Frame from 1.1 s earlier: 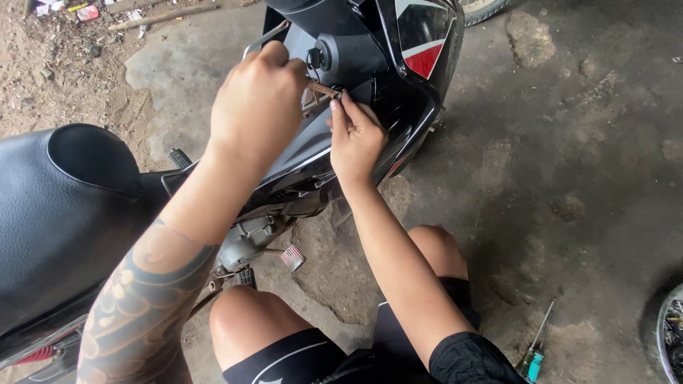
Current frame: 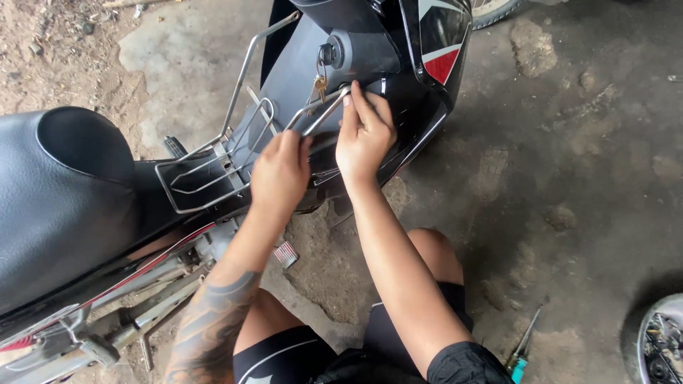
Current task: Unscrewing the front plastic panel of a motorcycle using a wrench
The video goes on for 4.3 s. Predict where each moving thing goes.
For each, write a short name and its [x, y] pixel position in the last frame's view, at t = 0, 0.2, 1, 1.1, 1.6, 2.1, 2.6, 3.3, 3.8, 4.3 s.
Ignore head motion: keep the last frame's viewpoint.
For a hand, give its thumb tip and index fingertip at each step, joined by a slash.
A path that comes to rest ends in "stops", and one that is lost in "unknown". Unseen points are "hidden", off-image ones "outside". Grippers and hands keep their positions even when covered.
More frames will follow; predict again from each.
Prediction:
metal wrench: [319, 118] [312, 100] [317, 116] [314, 111] [314, 104] [320, 108] [314, 103] [314, 103] [335, 124] [313, 92]
left hand: [309, 139]/[298, 147] [298, 106]/[290, 104] [304, 132]/[302, 129] [298, 121]/[297, 119] [295, 115]/[290, 119] [306, 135]/[299, 137] [296, 118]/[286, 121] [297, 113]/[286, 117] [334, 148]/[327, 160] [295, 103]/[282, 105]

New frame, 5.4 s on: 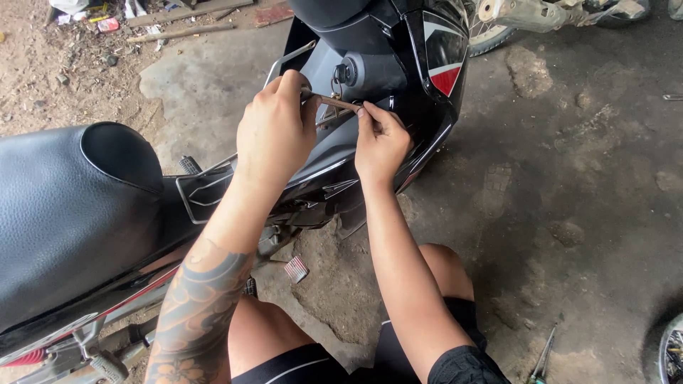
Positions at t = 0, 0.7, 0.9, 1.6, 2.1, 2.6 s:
metal wrench: [328, 101] [329, 133] [324, 114] [356, 136] [319, 107] [355, 135]
left hand: [314, 105]/[300, 100] [316, 159]/[316, 155] [304, 124]/[307, 118] [353, 172]/[352, 170] [302, 117]/[299, 108] [352, 166]/[346, 178]

